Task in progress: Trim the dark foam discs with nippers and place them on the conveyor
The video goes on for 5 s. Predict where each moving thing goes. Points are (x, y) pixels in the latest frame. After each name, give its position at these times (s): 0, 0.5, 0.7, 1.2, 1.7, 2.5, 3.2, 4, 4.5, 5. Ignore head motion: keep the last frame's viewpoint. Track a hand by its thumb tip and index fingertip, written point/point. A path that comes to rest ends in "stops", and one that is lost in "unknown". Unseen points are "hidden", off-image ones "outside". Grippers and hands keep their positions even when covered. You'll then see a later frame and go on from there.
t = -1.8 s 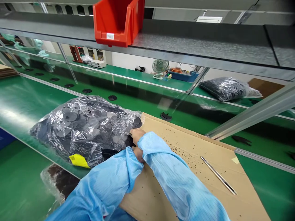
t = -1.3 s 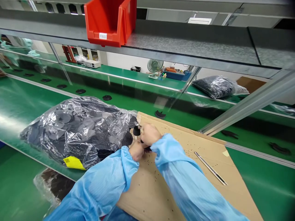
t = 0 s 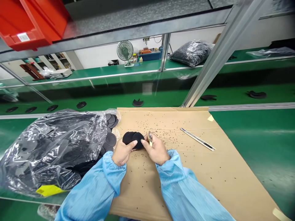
nippers with cream handles: (150, 139) (150, 140) (150, 141) (148, 143) (147, 148) (156, 137) (154, 135) (143, 141) stops
stack of dark foam discs: (134, 140) (133, 141) (132, 142) (132, 139) (134, 143) (118, 99) (102, 102) stops
stack of dark foam discs: (137, 103) (137, 103) (137, 103) (137, 103) (137, 103) (137, 103) (129, 103) (127, 137) stops
left hand: (137, 142)/(136, 135) (138, 142)/(138, 138) (138, 144)/(139, 141) (133, 137)/(136, 137) (133, 140)/(138, 140) (121, 101)/(116, 95) (131, 103)/(129, 102) (130, 137)/(128, 136) (129, 136)/(127, 137) (130, 135)/(127, 135)
right hand: (143, 140)/(145, 142) (139, 141)/(142, 138) (139, 142)/(143, 138) (138, 142)/(138, 138) (139, 144)/(137, 145) (148, 134)/(150, 132) (147, 134)/(151, 126) (141, 142)/(139, 135) (144, 143)/(139, 138) (143, 143)/(138, 140)

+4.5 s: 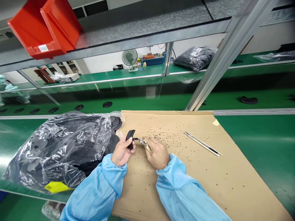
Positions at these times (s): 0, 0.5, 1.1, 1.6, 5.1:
nippers with cream handles: (145, 144) (145, 145) (144, 145) (139, 151) (152, 142)
stack of dark foam discs: (130, 139) (130, 137) (130, 141) (130, 145) (133, 139)
left hand: (133, 138)/(130, 139) (133, 137)/(131, 137) (131, 137)/(130, 133) (133, 139)/(134, 137) (137, 141)/(135, 130)
right hand: (147, 146)/(142, 141) (147, 146)/(141, 142) (144, 148)/(140, 142) (142, 154)/(136, 146) (140, 146)/(143, 140)

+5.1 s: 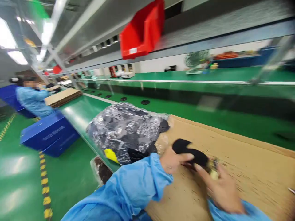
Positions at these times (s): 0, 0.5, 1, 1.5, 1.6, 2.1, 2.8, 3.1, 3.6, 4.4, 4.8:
nippers with cream handles: (214, 170) (218, 170) (217, 171) (215, 171) (216, 170) (224, 171) (217, 179) (216, 178) (227, 175) (239, 178) (230, 172)
stack of dark foam discs: (190, 153) (182, 155) (181, 156) (182, 158) (182, 158) (184, 160) (182, 159) (181, 158) (172, 106) (167, 110) (167, 110)
left hand: (195, 159)/(190, 144) (201, 165)/(196, 154) (197, 161)/(195, 154) (199, 163)/(197, 157) (200, 165)/(200, 160) (203, 169)/(202, 164) (197, 161)/(198, 161) (197, 161)/(196, 160) (186, 112)/(186, 105) (273, 134)/(261, 122) (253, 121)/(245, 122)
right hand: (194, 165)/(196, 160) (203, 165)/(205, 165) (204, 165)/(205, 164) (201, 165)/(203, 161) (201, 165)/(203, 161) (201, 165)/(207, 163) (204, 168)/(202, 165) (205, 168)/(203, 166) (217, 166)/(218, 163) (235, 170)/(231, 166) (218, 165)/(226, 161)

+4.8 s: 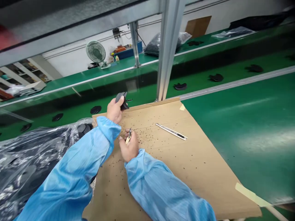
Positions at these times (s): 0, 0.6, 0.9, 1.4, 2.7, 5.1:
nippers with cream handles: (129, 137) (117, 147) (117, 147) (118, 147) (114, 154) hidden
stack of dark foam discs: (122, 101) (77, 158) (74, 158) (74, 158) (82, 160) hidden
left hand: (123, 97)/(122, 99) (104, 143)/(102, 141) (102, 142)/(100, 143) (101, 143)/(100, 142) (104, 142)/(105, 140) unknown
right hand: (121, 138)/(125, 131) (115, 149)/(113, 143) (116, 151)/(113, 144) (121, 150)/(116, 147) (116, 158)/(111, 153) unknown

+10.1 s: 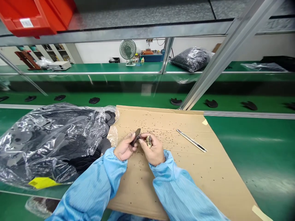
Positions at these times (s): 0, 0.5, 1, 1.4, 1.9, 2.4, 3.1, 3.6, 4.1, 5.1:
nippers with cream handles: (149, 142) (150, 145) (150, 144) (149, 147) (151, 142) (151, 142) (146, 147) (147, 148) (145, 147) (163, 139)
stack of dark foam discs: (136, 137) (137, 139) (137, 140) (136, 141) (134, 136) (136, 138) (136, 144) (136, 145) (134, 143) (130, 97)
left hand: (136, 134)/(137, 134) (137, 136)/(139, 134) (136, 135)/(140, 136) (135, 138)/(139, 136) (137, 140)/(129, 134) (136, 139)/(132, 135) (134, 138)/(139, 137) (135, 140)/(138, 138) (135, 141)/(134, 134) (155, 101)/(149, 97)
right hand: (141, 140)/(141, 136) (143, 141)/(142, 144) (142, 140)/(143, 142) (142, 142)/(141, 146) (142, 137)/(143, 136) (142, 138)/(143, 138) (140, 145)/(136, 142) (141, 143)/(137, 143) (140, 145)/(136, 140) (160, 131)/(159, 134)

